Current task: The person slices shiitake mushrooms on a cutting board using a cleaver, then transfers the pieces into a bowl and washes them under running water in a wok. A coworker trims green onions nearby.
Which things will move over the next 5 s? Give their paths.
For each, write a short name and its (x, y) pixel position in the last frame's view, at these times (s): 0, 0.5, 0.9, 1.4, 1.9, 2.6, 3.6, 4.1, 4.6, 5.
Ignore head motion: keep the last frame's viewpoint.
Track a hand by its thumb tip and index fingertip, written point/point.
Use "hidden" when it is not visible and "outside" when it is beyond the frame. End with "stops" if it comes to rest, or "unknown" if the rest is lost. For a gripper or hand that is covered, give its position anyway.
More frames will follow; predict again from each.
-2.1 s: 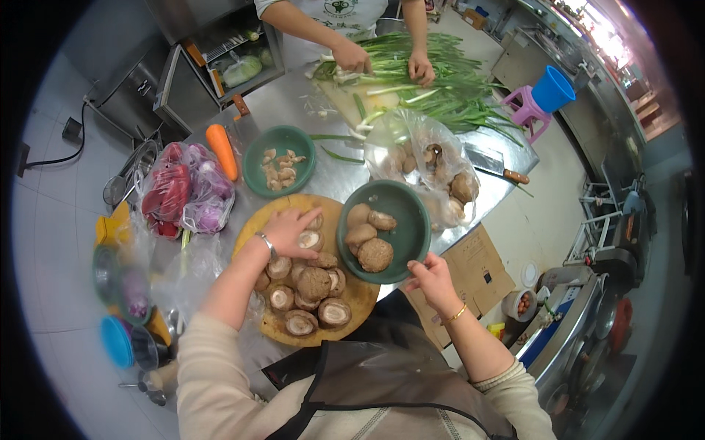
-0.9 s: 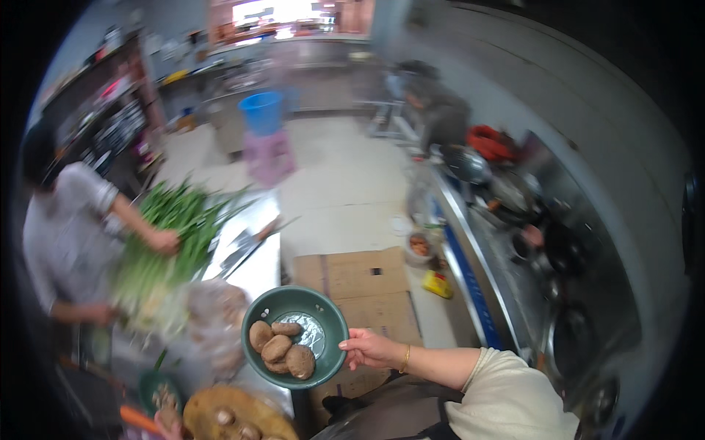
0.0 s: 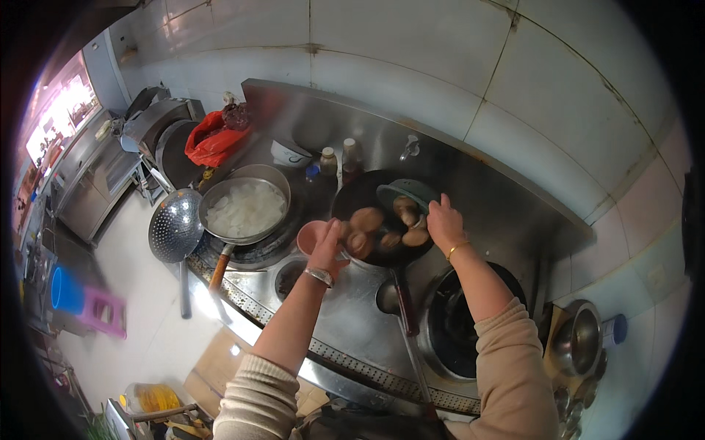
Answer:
green plastic bowl: (409, 201) (335, 240) (269, 282) (245, 338) (216, 410) hidden hidden hidden hidden hidden
bunch of shiitake mushrooms: (405, 223) (385, 227) stops
left hand: (332, 228)/(334, 225) (338, 283)/(354, 283) (277, 325)/(279, 325) (257, 377)/(260, 378) (242, 437)/outside unknown
right hand: (434, 215)/(437, 210) (371, 255)/(369, 257) (403, 148)/(412, 151) (426, 152)/(423, 149) (251, 356)/(242, 351) unknown

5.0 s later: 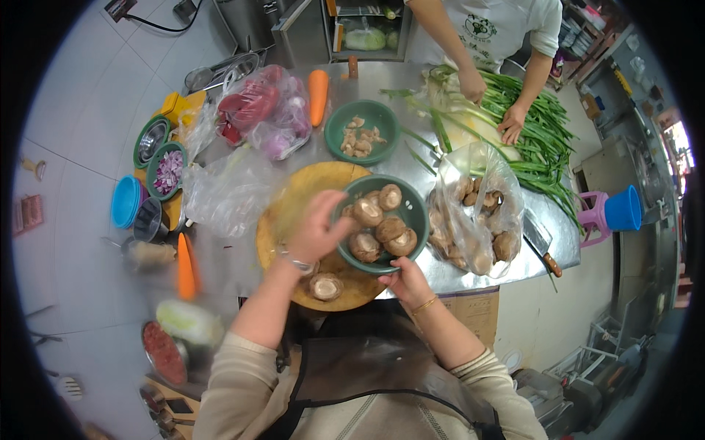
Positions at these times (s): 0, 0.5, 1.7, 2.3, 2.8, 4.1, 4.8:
green plastic bowl: (380, 223) (421, 269) outside outside outside outside outside
pile of shiitake mushrooms: (380, 223) (418, 270) outside outside stops
left hand: (350, 231)/(342, 202) (330, 293)/(329, 268) outside/(515, 435) outside outside outside outside
right hand: (393, 261)/(384, 249) (429, 312)/(426, 300) outside outside outside outside outside

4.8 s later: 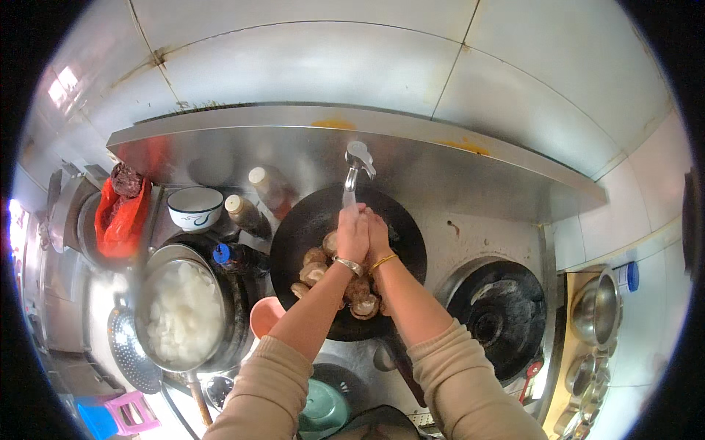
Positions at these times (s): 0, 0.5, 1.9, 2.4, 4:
handful of shiitake mushrooms: (361, 225) (356, 233) (359, 240) (358, 232) (347, 241)
left hand: (357, 212)/(356, 203) (358, 213)/(358, 212) (357, 240)/(364, 230) (352, 223)/(353, 212) (352, 223)/(354, 226)
right hand: (359, 208)/(349, 213) (352, 211)/(342, 216) (364, 210)/(347, 215) (370, 213)/(360, 225) (355, 220)/(344, 221)

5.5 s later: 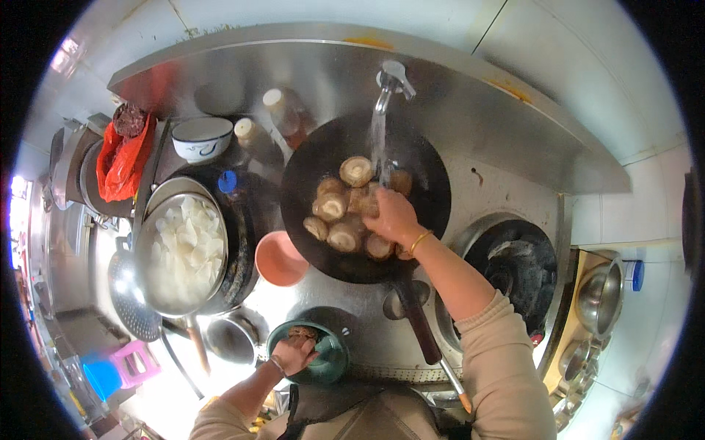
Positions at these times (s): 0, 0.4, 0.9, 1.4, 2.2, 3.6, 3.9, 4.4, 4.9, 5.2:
handful of shiitake mushrooms: (302, 340) hidden hidden hidden (295, 310) hidden hidden hidden hidden hidden
left hand: (318, 350)/(314, 340) (341, 244)/(344, 227) (378, 159)/(376, 159) (391, 174)/(395, 155) (330, 204)/(328, 188) (378, 159)/(374, 152) (361, 148)/(366, 158) (371, 147)/(367, 152) (309, 302)/(309, 292) (352, 218)/(343, 186)
right hand: (369, 216)/(375, 198) (386, 157)/(373, 160) (388, 153)/(379, 166) (394, 149)/(373, 153) (358, 171)/(358, 156) (390, 154)/(369, 156) (383, 159)/(376, 168) (391, 157)/(381, 169) (377, 196)/(374, 183) (385, 208)/(385, 193)

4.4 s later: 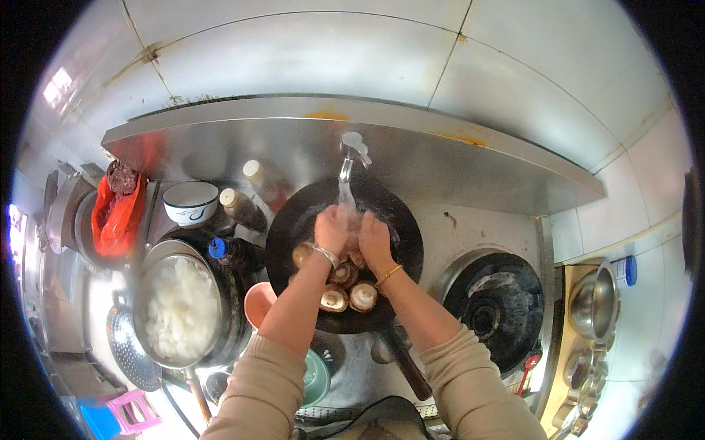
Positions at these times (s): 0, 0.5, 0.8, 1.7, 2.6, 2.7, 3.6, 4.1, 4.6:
handful of shiitake mushrooms: hidden hidden hidden (341, 236) (361, 247) (356, 249) (354, 234) (362, 238) (353, 236)
left hand: (345, 207)/(342, 211) (300, 353)/(300, 344) (334, 273)/(322, 245) (338, 218)/(342, 219) (367, 233)/(363, 218) (354, 231)/(351, 218) (349, 230)/(351, 219) (360, 230)/(360, 213) (352, 219)/(354, 213)
right hand: (364, 214)/(357, 225) (356, 251)/(352, 239) (365, 261)/(364, 247) (348, 220)/(335, 232) (359, 223)/(347, 223) (365, 228)/(355, 229) (360, 230)/(353, 230) (368, 209)/(348, 216) (354, 214)/(338, 219)

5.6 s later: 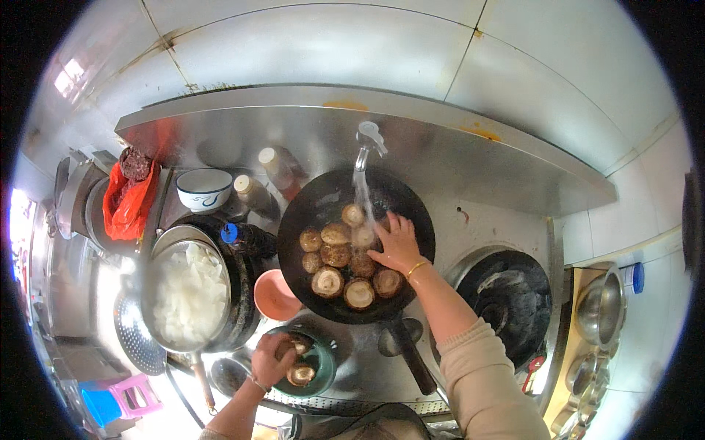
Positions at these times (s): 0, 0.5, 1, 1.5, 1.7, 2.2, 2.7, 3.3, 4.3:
handful of shiitake mushrooms: hidden (366, 247) (363, 229) (363, 224) (364, 224) (369, 224) (351, 231) (294, 339) (297, 348)
left hand: (292, 348)/(288, 333) (346, 247)/(353, 228) (351, 201)/(358, 201) (346, 195)/(354, 202) (349, 201)/(355, 198) (363, 204)/(365, 199) (364, 204)/(368, 207) (307, 343)/(300, 320) (347, 226)/(347, 203)
right hand: (374, 248)/(375, 221) (382, 252)/(382, 236) (376, 213)/(373, 219) (377, 205)/(371, 206) (374, 202)/(364, 202) (373, 203)/(371, 199) (366, 205)/(356, 203) (361, 250)/(362, 227) (376, 251)/(376, 233)

